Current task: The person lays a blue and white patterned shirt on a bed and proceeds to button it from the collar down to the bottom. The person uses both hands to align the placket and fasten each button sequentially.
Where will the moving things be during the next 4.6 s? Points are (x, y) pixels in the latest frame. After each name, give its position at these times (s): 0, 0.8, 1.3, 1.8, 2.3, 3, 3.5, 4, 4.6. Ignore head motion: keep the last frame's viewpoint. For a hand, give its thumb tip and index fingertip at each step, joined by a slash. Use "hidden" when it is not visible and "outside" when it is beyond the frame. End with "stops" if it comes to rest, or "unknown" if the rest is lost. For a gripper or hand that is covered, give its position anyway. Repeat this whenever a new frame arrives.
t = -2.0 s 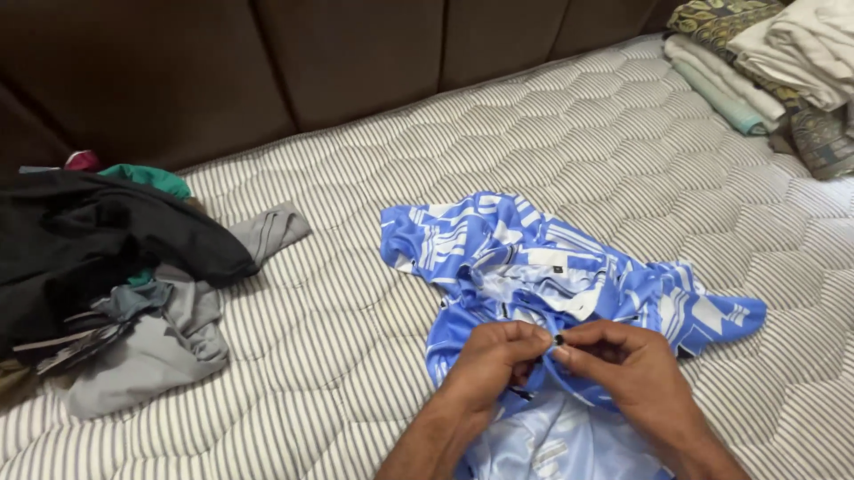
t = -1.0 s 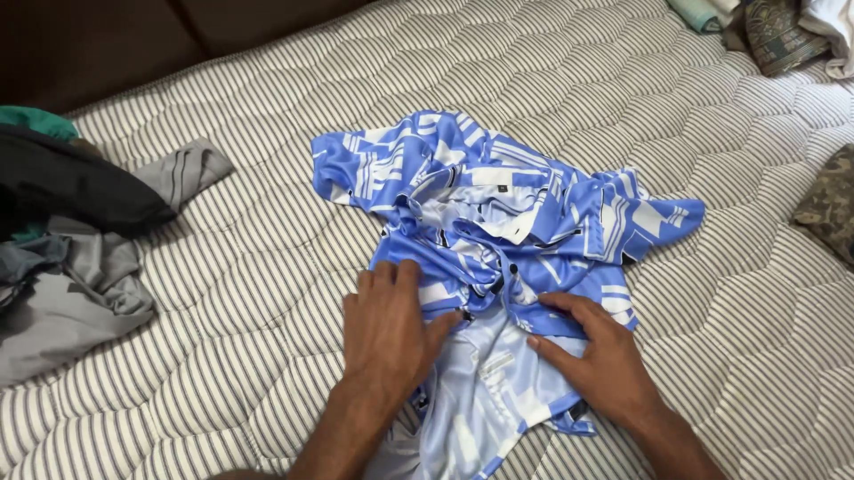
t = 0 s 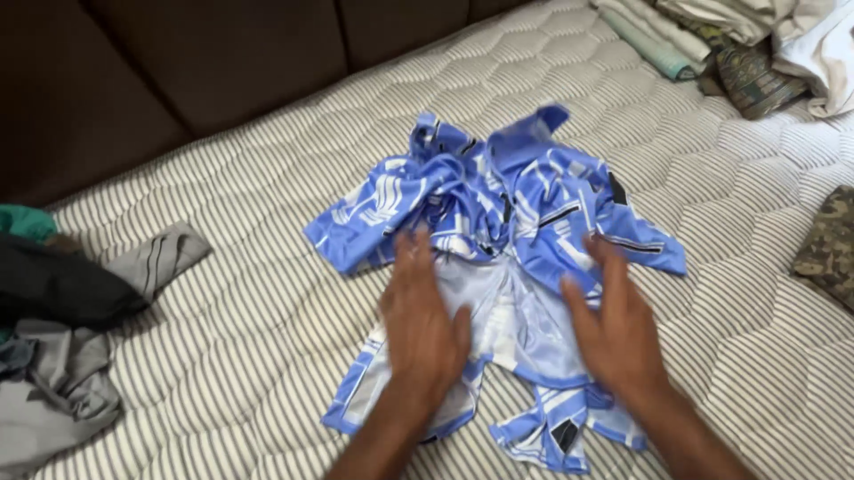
blue and white patterned shirt: (499, 237) (521, 303) (524, 306) (523, 321) (521, 323) (524, 324) (521, 323) (519, 318) (514, 314)
left hand: (470, 309)/(422, 233) (478, 407)/(454, 404) (515, 370)/(514, 356) (522, 366)/(498, 347) (516, 350)/(502, 346) (524, 354)/(512, 350) (527, 359)/(517, 358) (521, 353)/(514, 357) (522, 346)/(515, 359)
right hand: (562, 284)/(593, 235) (608, 398)/(627, 376) (562, 381)/(561, 352) (536, 367)/(545, 351) (534, 358)/(541, 353) (541, 358)/(542, 348) (536, 348)/(539, 342) (535, 361)/(534, 348) (534, 357)/(530, 340)

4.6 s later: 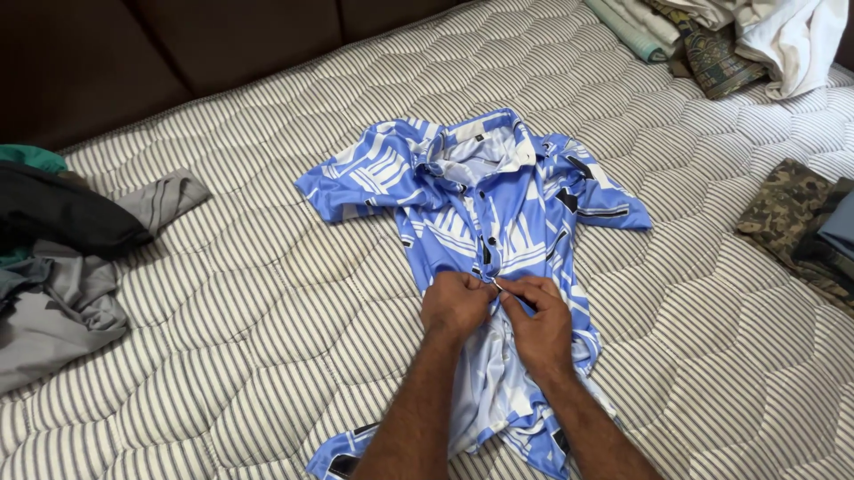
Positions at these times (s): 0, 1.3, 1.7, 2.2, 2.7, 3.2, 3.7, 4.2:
blue and white patterned shirt: (488, 260) (490, 257) (503, 238) (488, 227) (489, 237) (492, 238) stops
left hand: (494, 288)/(488, 301) (488, 279)/(490, 293) (501, 250)/(507, 265) (470, 221)/(462, 197) (461, 281)/(455, 261) (467, 287)/(462, 273) (478, 272)/(478, 276) (492, 288)/(493, 293)
right hand: (504, 298)/(501, 283) (496, 287)/(496, 278) (521, 259)/(513, 257) (532, 261)/(532, 259) (516, 283)/(525, 277) (510, 279)/(509, 277) (514, 281)/(514, 282) (507, 290)/(513, 287)

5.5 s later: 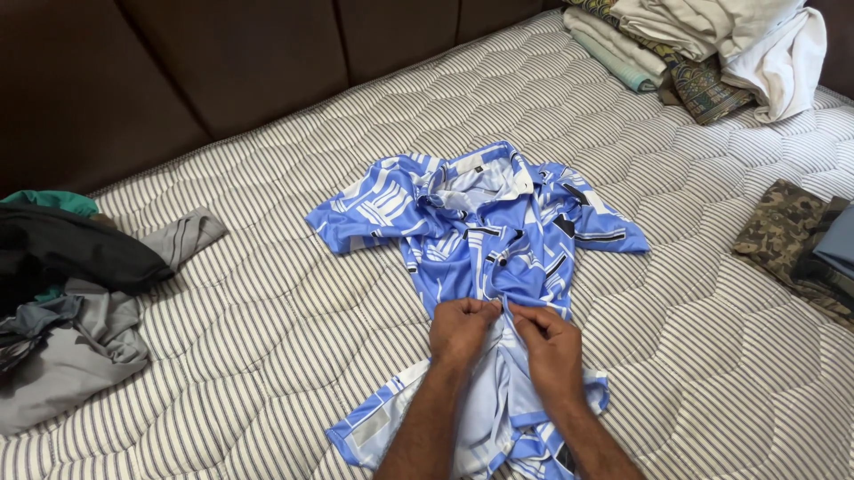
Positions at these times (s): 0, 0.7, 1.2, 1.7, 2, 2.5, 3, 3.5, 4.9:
left hand: (497, 306)/(494, 315) (492, 318)/(497, 321) (498, 318)/(501, 326) (498, 302)/(500, 315) (494, 291)/(504, 301) (495, 293)/(488, 259) (460, 295)/(452, 280) (461, 306)/(452, 291) (498, 331)/(495, 340)
right hand: (515, 320)/(512, 309) (503, 325)/(505, 310) (504, 330)/(503, 315) (508, 312)/(507, 300) (510, 298)/(504, 293) (532, 288)/(527, 287) (549, 295)/(557, 298) (560, 328)/(564, 331) (533, 343)/(534, 332)

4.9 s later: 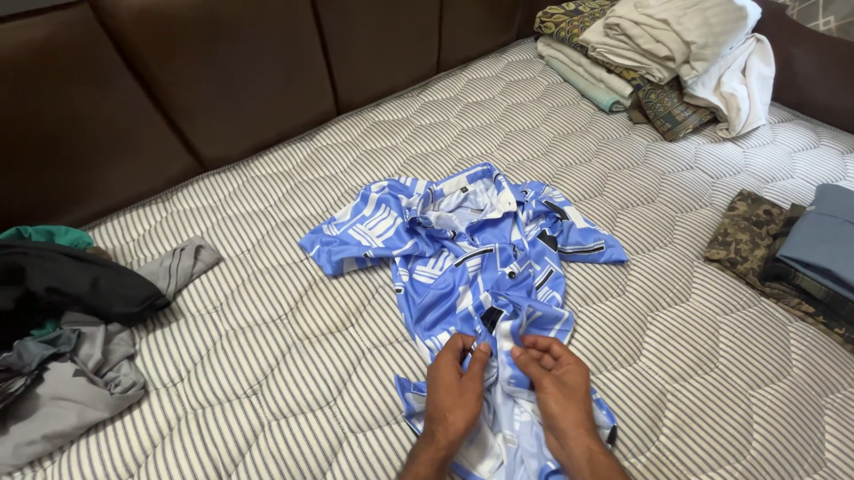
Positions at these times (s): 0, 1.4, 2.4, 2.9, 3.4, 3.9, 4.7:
left hand: (484, 344)/(481, 353) (492, 318)/(491, 329) (495, 321)/(489, 332) (492, 320)/(491, 337) (489, 329)/(496, 336) (488, 331)/(495, 336) (491, 320)/(490, 323)
right hand: (518, 355)/(519, 344) (507, 331)/(506, 330) (509, 339)/(509, 328) (508, 334)/(505, 324) (498, 343)/(501, 326) (495, 342)/(497, 325) (518, 337)/(516, 332)

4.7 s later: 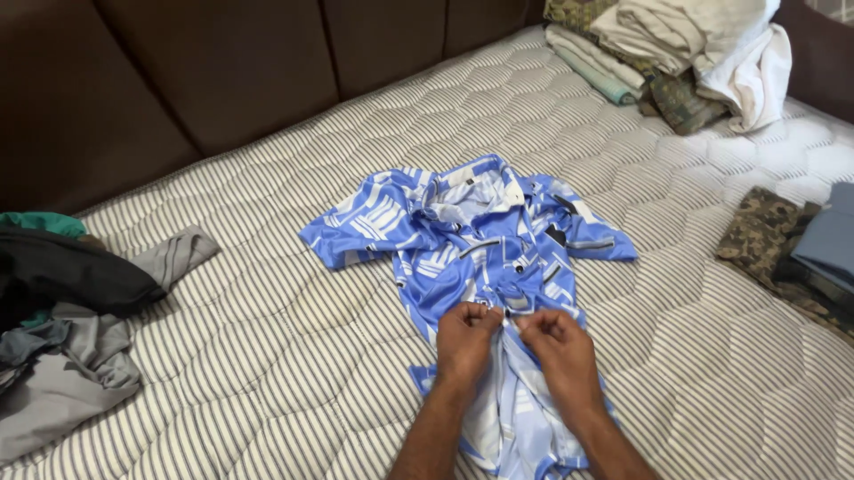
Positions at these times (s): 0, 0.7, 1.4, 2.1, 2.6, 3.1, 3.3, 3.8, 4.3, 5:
left hand: (498, 310)/(497, 314) (460, 324)/(459, 313) (450, 380)/(444, 399) (457, 346)/(464, 349) (451, 358)/(447, 361) (441, 332)/(440, 332) (443, 337)/(443, 344) (440, 337)/(445, 342) (444, 335)/(444, 344) (454, 346)/(456, 350)
right hand: (525, 327)/(522, 323) (575, 328)/(569, 327) (517, 370)/(509, 344) (509, 340)/(510, 347) (504, 396)/(501, 382) (511, 333)/(521, 324) (485, 359)/(482, 355) (482, 358)/(480, 352) (463, 349)/(472, 342) (468, 352)/(469, 344)

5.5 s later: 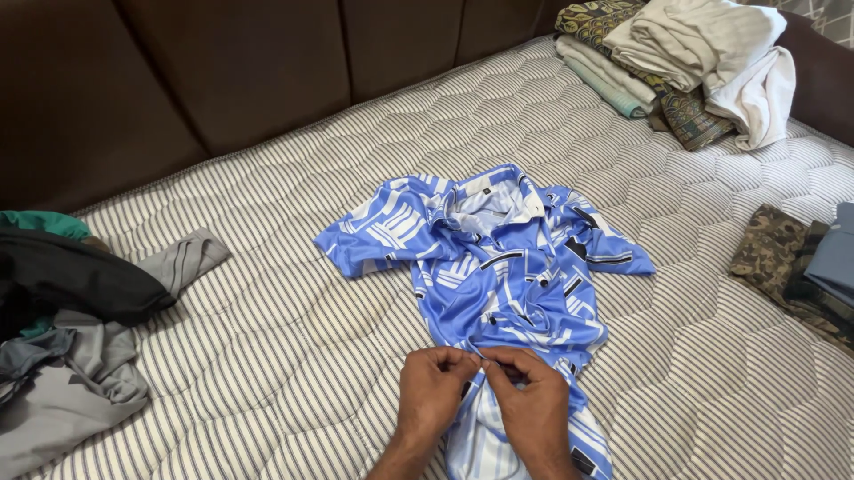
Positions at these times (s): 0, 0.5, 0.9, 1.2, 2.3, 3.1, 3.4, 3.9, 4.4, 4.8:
blue and white patterned shirt: (510, 289) (511, 290) (511, 289) (509, 290) (511, 292) (505, 290) (508, 294) (505, 311) (510, 305) (505, 251)
left hand: (474, 357)/(475, 364) (475, 359)/(479, 371) (477, 356)/(478, 368) (476, 363)/(481, 370) (483, 361)/(490, 371) (482, 363)/(482, 372) (457, 360)/(456, 339) (432, 324)/(422, 313) (467, 217)/(432, 220) (448, 102)/(421, 95)
right hand: (486, 364)/(485, 352) (496, 363)/(490, 356) (488, 373)/(487, 356) (487, 375)/(487, 359) (495, 376)/(490, 357) (509, 372)/(501, 359) (530, 339)/(572, 309) (561, 374)/(562, 351) (565, 233)/(571, 232) (584, 148)/(581, 162)

